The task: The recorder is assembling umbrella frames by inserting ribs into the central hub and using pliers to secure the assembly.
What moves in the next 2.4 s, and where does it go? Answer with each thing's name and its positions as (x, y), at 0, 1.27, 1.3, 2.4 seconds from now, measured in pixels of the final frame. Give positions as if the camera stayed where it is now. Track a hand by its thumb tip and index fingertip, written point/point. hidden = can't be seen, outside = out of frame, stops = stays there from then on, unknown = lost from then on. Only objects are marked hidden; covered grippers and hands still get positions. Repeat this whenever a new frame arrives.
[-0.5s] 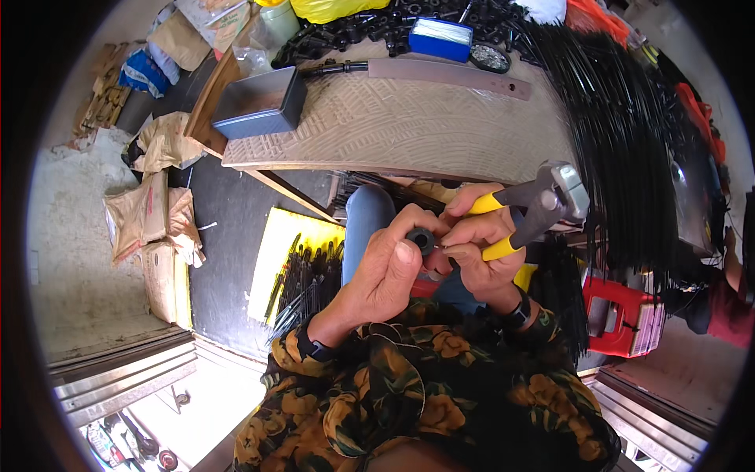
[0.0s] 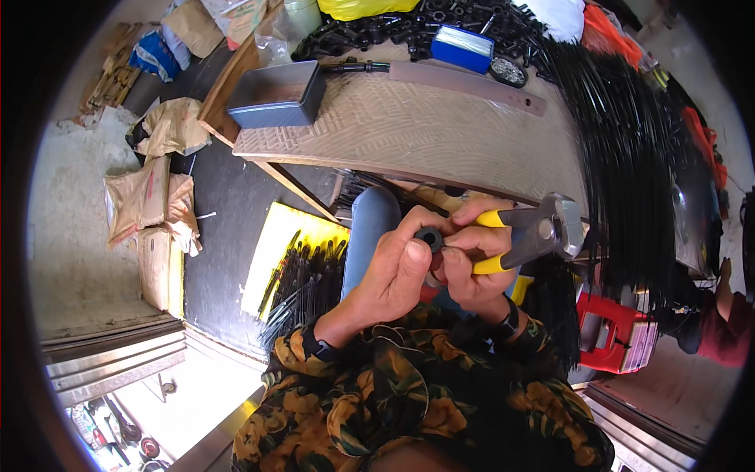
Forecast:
yellow-handled end-cutting pliers: (524, 235) (469, 226) (469, 226) (476, 256)
black umbrella hub assembly: (428, 240) (395, 224) (394, 223) (398, 245)
left hand: (425, 247)/(447, 230) (385, 226)/(422, 208) (385, 226)/(421, 206) (388, 252)/(425, 243)
right hand: (442, 243)/(449, 234) (500, 230)/(495, 189) (500, 228)/(495, 186) (525, 286)/(509, 277)

